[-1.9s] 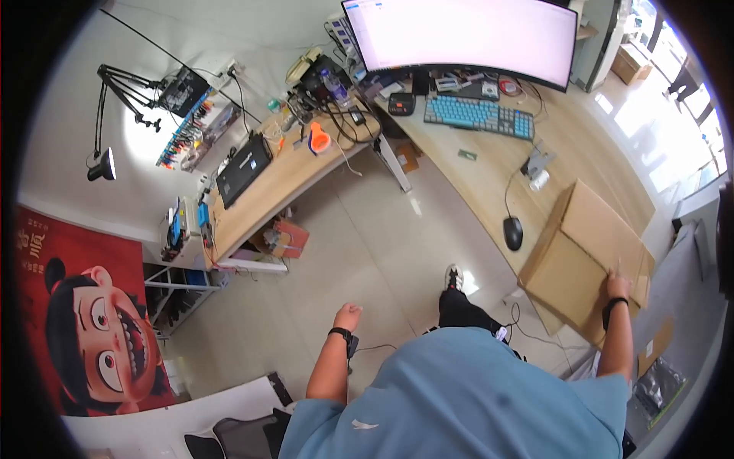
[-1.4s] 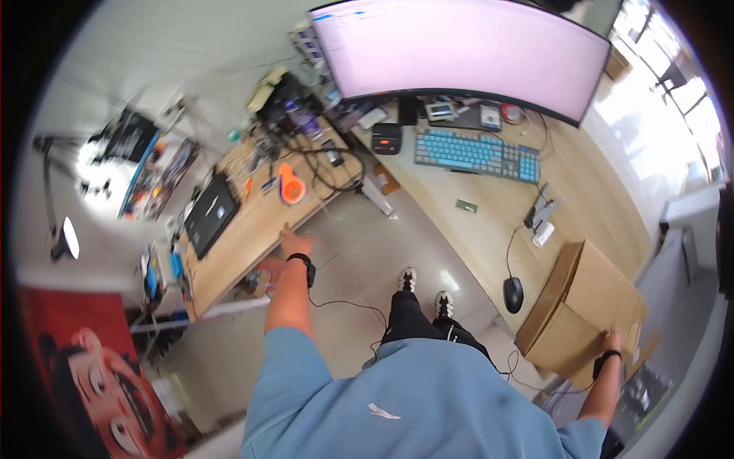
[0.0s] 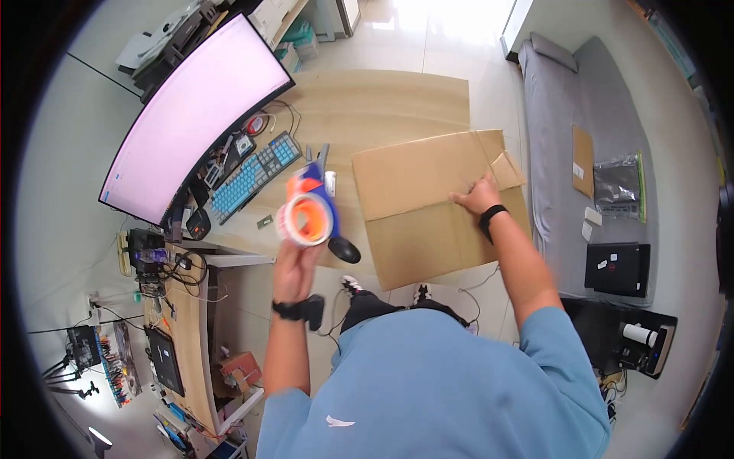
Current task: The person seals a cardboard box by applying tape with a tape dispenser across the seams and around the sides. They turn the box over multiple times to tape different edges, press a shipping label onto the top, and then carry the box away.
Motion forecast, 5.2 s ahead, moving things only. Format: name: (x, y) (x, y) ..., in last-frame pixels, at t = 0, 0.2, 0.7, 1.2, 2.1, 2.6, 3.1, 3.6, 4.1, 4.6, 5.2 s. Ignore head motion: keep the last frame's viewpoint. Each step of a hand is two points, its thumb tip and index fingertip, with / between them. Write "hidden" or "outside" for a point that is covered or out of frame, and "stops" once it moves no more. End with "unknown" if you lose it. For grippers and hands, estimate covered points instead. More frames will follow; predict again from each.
blue and orange tape dispenser: (310, 210) (399, 171) (397, 166) (393, 167) (428, 150) (433, 167) (435, 165) (450, 163) (442, 157) (442, 158) (442, 163)
thin silver utility knife: (462, 193) (464, 181) (463, 181) (389, 118) (360, 121) stops
left hand: (292, 239)/(300, 219) (374, 185)/(388, 173) (374, 178)/(390, 171) (374, 182)/(389, 172) (403, 188)/(413, 194) (413, 137)/(420, 154) (419, 144)/(428, 154) (428, 122)/(426, 130) (428, 138)/(421, 139) (414, 152)/(414, 155) (427, 148)/(432, 144)
right hand: (450, 198)/(472, 189) (451, 198)/(473, 190) (462, 193)/(475, 188) (385, 120)/(391, 119) (435, 155)/(424, 155) (437, 177)/(436, 177) (436, 177)/(438, 180) (452, 169)/(451, 178) (441, 160)/(443, 172) (439, 165)/(443, 173) (439, 167)/(441, 177)

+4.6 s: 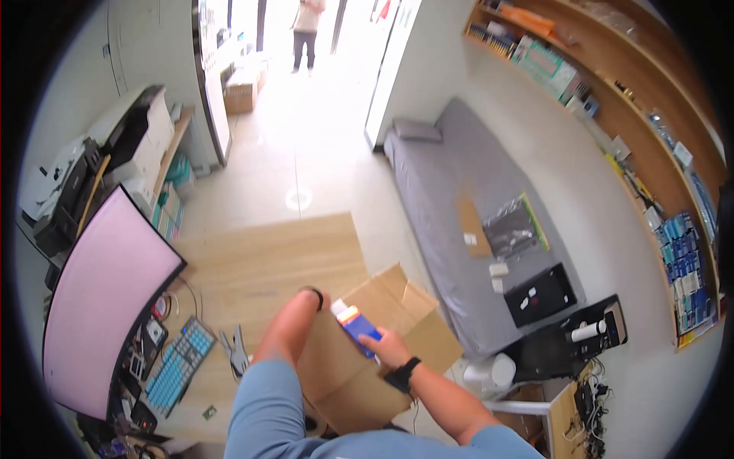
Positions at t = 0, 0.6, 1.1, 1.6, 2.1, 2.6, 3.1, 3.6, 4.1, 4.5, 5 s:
brown cardboard box: (376, 350) (376, 350) (376, 350) (376, 350) (376, 350) (376, 350) (376, 350) (376, 350) (364, 346) (366, 343) (392, 378)
blue and orange tape dispenser: (360, 330) (361, 332) (362, 335) (364, 337) (413, 389) (420, 394) (429, 404) (433, 418) (423, 408) (424, 408) (462, 425)
left hand: (322, 309)/(321, 309) (336, 310)/(338, 300) (343, 370)/(326, 344) (371, 407)/(350, 369) (370, 406)/(349, 367) (381, 404)/(366, 360) (387, 410)/(368, 364) (386, 410)/(368, 366) (350, 437)/(336, 434) (344, 427)/(342, 419) outside/(383, 455)
right hand: (360, 338)/(364, 340) (360, 338)/(363, 343) (362, 338)/(363, 343) (362, 338)/(364, 345) (416, 397)/(416, 397) (423, 402)/(423, 401) (433, 413)/(431, 412) (438, 425)/(437, 424) (427, 416)/(427, 415) (427, 415)/(428, 413) (468, 433)/(466, 429)

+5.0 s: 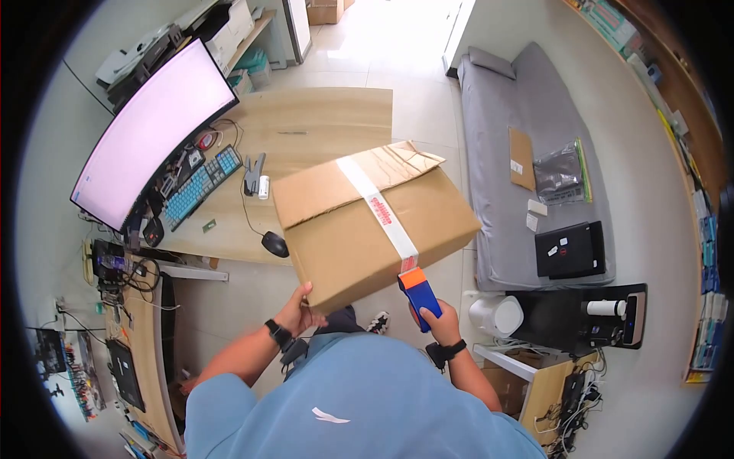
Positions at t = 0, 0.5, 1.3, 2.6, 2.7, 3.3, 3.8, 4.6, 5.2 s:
brown cardboard box: (374, 223) (343, 195) (329, 155) (349, 193) (350, 194) (350, 194) (351, 194) (353, 195) (377, 228)
blue and orange tape dispenser: (420, 297) (373, 224) (365, 197) (353, 185) (353, 186) (355, 191) (355, 192) (385, 251) (409, 266)
left hand: (306, 283)/(327, 292) (229, 229)/(272, 270) (310, 151)/(291, 124) (300, 177)/(295, 170) (291, 195)/(285, 191) (291, 311)/(282, 322) (305, 265)/(300, 267) (295, 250)/(302, 250) (255, 252)/(296, 278)
right hand: (422, 309)/(424, 308) (376, 240)/(382, 241) (368, 207)/(373, 218) (352, 192)/(358, 196) (352, 193)/(358, 198) (354, 194)/(356, 205) (353, 195)/(356, 205) (396, 253)/(392, 264) (422, 277)/(418, 282)

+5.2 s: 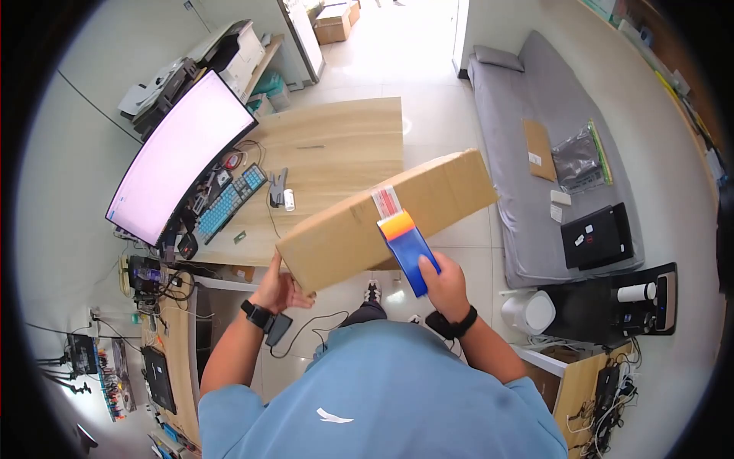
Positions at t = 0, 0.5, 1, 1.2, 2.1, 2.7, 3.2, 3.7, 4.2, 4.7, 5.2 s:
brown cardboard box: (387, 223) (356, 165) (350, 149) (347, 146) (371, 192) stops
blue and orange tape dispenser: (408, 250) (349, 154) (357, 164) (367, 179) (375, 185) (411, 255) (429, 260) (422, 196) (413, 186) (419, 175) (383, 153)
left hand: (273, 249)/(313, 272) (334, 193)/(318, 156) (321, 139)/(311, 118) (316, 121)/(308, 105) (381, 162)/(368, 149) (386, 168)/(368, 149) (401, 242)/(386, 204) (388, 201)/(406, 210) (390, 211)/(395, 208) (333, 237)/(339, 238) (296, 207)/(292, 220)
right hand: (420, 259)/(420, 266) (354, 147)/(358, 168) (362, 166)/(367, 180) (372, 182)/(377, 190) (378, 180)/(381, 195) (416, 258)/(419, 269) (431, 257)/(442, 266) (432, 193)/(444, 199) (431, 178)/(431, 178) (432, 166)/(430, 170) (388, 145)/(396, 150)

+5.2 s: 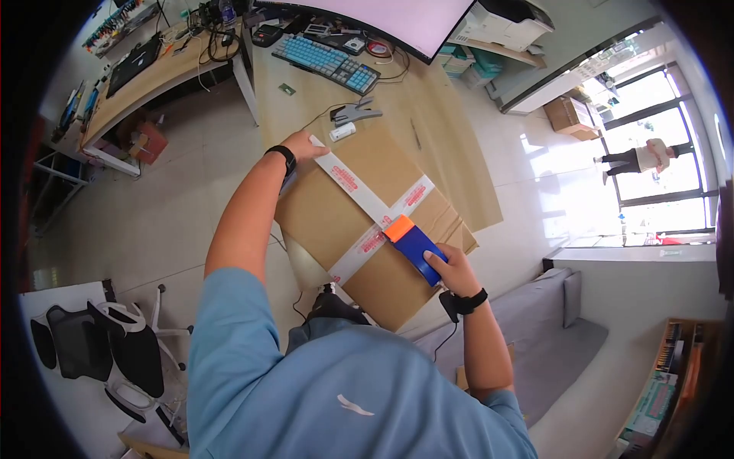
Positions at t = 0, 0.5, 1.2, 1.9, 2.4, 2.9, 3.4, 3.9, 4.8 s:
brown cardboard box: (373, 224) (373, 224) (373, 224) (373, 224) (373, 224) (360, 238) (362, 237) (366, 239) (441, 243)
blue and orange tape dispenser: (415, 248) (399, 235) (401, 234) (426, 271) (427, 276) (434, 280) (431, 276) (463, 278) (533, 257)
left hand: (328, 151)/(314, 150) (327, 161)/(314, 163) (354, 154)/(339, 159) (369, 166)/(338, 144) (345, 258)/(313, 238) (277, 263)/(266, 264) (389, 319)/(388, 311) (394, 311)/(395, 298) (469, 308)/(465, 293)
right hand: (427, 254)/(425, 261) (405, 241)/(409, 241) (407, 241)/(410, 239) (432, 278)/(436, 279) (431, 281)/(435, 286) (440, 284)/(445, 288) (436, 281)/(442, 281) (475, 281)/(471, 279) (543, 263)/(536, 261)

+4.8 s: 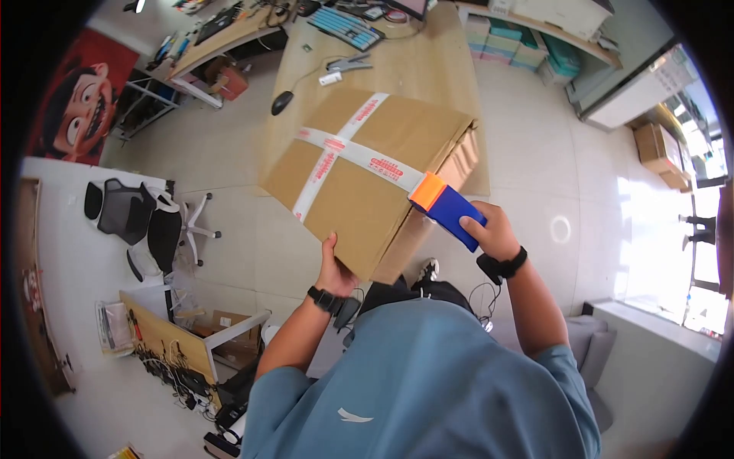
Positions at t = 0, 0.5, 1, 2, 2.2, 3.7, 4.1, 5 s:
brown cardboard box: (367, 178) (345, 124) (303, 139) (291, 125) (318, 135) (379, 152) (462, 118) (314, 133)
blue and orange tape dispenser: (447, 209) (332, 76) (249, 71) (306, 117) (324, 122) (527, 159) (555, 119) (370, 107)
left hand: (326, 232)/(353, 227) (268, 205)/(337, 224) (287, 147)/(221, 121) (212, 124)/(216, 121) (236, 136)/(243, 133) (398, 211)/(404, 202) (444, 202)/(494, 188) (235, 178)/(228, 178)
right hand: (458, 220)/(460, 221) (326, 51)/(367, 74) (235, 47)/(271, 55) (313, 118)/(325, 121) (330, 121)/(342, 123) (539, 159)/(543, 163) (574, 127)/(568, 131) (381, 103)/(388, 111)

